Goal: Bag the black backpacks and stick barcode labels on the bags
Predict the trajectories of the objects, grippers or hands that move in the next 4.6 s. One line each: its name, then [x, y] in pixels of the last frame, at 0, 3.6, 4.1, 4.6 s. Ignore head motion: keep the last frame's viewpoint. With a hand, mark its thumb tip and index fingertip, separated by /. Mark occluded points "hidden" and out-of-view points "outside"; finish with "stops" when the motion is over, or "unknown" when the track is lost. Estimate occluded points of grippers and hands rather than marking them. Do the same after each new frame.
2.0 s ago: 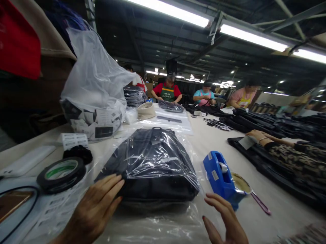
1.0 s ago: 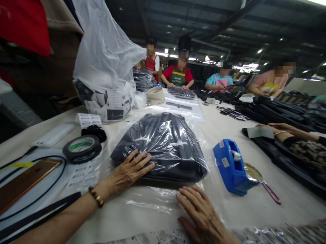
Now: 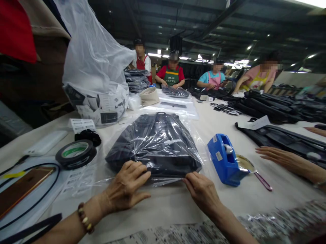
right hand: [185, 177]/[187, 184] [245, 158]/[241, 164] [256, 175]/[248, 180] [247, 188]/[249, 193]

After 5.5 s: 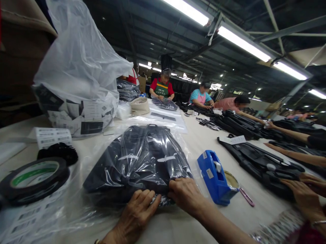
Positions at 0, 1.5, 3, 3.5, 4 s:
black backpack in clear plastic bag: [142, 165] [148, 170] hidden hidden [147, 167]
left hand: [152, 206]/[161, 198] [84, 203]/[77, 213] unknown
right hand: [171, 192]/[172, 191] [168, 213]/[162, 200] [240, 195]/[235, 196] unknown

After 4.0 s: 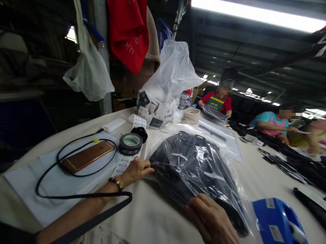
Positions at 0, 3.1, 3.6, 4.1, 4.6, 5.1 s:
black backpack in clear plastic bag: [196, 173] hidden hidden [189, 166] [187, 164] [190, 166]

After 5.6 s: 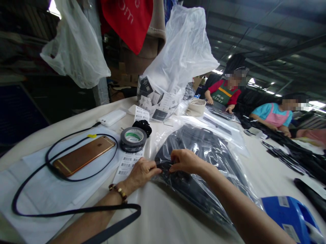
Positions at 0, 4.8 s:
black backpack in clear plastic bag: [201, 168] [209, 180]
left hand: [159, 169]/[153, 174] [130, 186]/[134, 176]
right hand: [172, 169]/[173, 161] [182, 211]/[177, 191]

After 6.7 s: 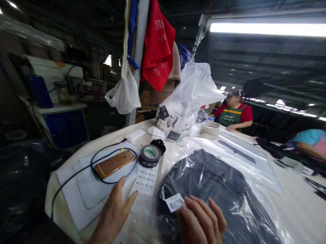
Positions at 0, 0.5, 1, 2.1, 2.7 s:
black backpack in clear plastic bag: [214, 197] [214, 197] [226, 208] [222, 189] [222, 189]
small white barcode label: [175, 202] [208, 235] [235, 164] [224, 175] [222, 177]
left hand: [137, 190]/[130, 179] [209, 226]/[197, 235] [239, 163]/[229, 166] [226, 175]/[223, 175] [222, 175]/[220, 176]
right hand: [181, 210]/[180, 209] outside [228, 196]/[220, 181] [217, 203]/[209, 186] [216, 203]/[209, 186]

